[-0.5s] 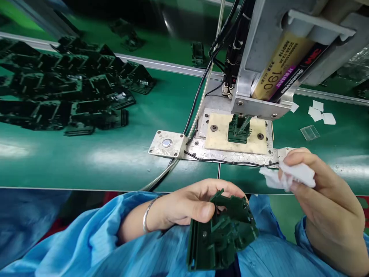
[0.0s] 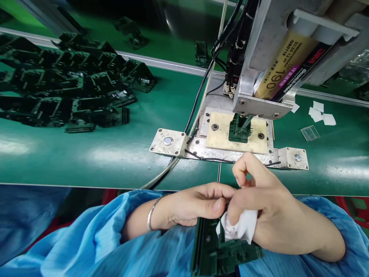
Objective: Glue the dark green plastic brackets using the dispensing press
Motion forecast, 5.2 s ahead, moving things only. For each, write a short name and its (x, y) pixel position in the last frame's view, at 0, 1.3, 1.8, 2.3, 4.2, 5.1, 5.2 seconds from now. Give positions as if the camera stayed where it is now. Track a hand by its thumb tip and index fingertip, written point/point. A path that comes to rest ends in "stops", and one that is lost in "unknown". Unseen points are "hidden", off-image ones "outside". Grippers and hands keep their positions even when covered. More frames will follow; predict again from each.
dark green plastic bracket: (201, 52) hidden (184, 32) (174, 99) (165, 93) (172, 98) (172, 98)
white wiping cloth: (239, 225) hidden hidden (306, 169) (304, 239) (286, 193) (291, 194)
left hand: (229, 208)/(240, 221) (228, 33)/(223, 25) (198, 42)/(190, 39) (188, 108)/(175, 93) (182, 102)/(169, 91) unknown

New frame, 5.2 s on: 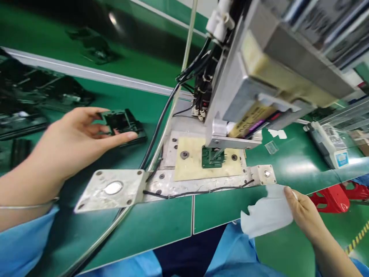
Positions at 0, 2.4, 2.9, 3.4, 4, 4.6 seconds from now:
dark green plastic bracket: (213, 157) (224, 206) (244, 198) (257, 193) (269, 195) (265, 195)
dark green plastic bracket: (123, 125) hidden hidden (184, 179) (214, 154) (214, 154)
white wiping cloth: (268, 212) (240, 193) (261, 197) (277, 200) (282, 187) (275, 193)
right hand: (286, 188)/(282, 206) (230, 219)/(223, 210) unknown

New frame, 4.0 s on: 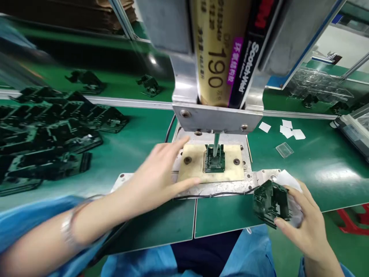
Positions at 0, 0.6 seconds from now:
white wiping cloth: (291, 196) (286, 203)
left hand: (199, 178)/(193, 144) (207, 185)/(195, 141)

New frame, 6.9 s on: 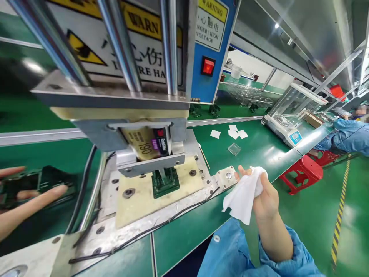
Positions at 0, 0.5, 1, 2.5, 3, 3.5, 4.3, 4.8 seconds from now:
dark green plastic bracket: (165, 182) (165, 182) (165, 182) (165, 182) (165, 182) (164, 180) (212, 220) (234, 191)
dark green plastic bracket: hidden hidden (41, 187) (51, 190) (56, 187) (56, 188) (165, 188) (166, 180)
white wiping cloth: (244, 194) (249, 166) (245, 165) hidden (243, 161) (188, 166) (227, 195) (248, 186)
right hand: (263, 173)/(252, 171) (247, 159)/(245, 167) (239, 163)/(239, 170) unknown

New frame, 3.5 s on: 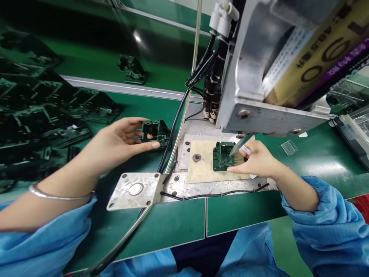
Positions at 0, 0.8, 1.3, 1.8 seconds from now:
dark green plastic bracket: (225, 156) (268, 217) (294, 197) hidden
dark green plastic bracket: (156, 133) (225, 163) (225, 155) (224, 155)
white wiping cloth: (248, 150) (287, 198) (313, 199) hidden
left hand: (162, 143)/(149, 121) (235, 173)/(224, 155) (228, 173)/(218, 140) (155, 207)/(152, 181)
right hand: (227, 171)/(247, 155) (272, 225)/(273, 211) (296, 206)/(302, 180) unknown

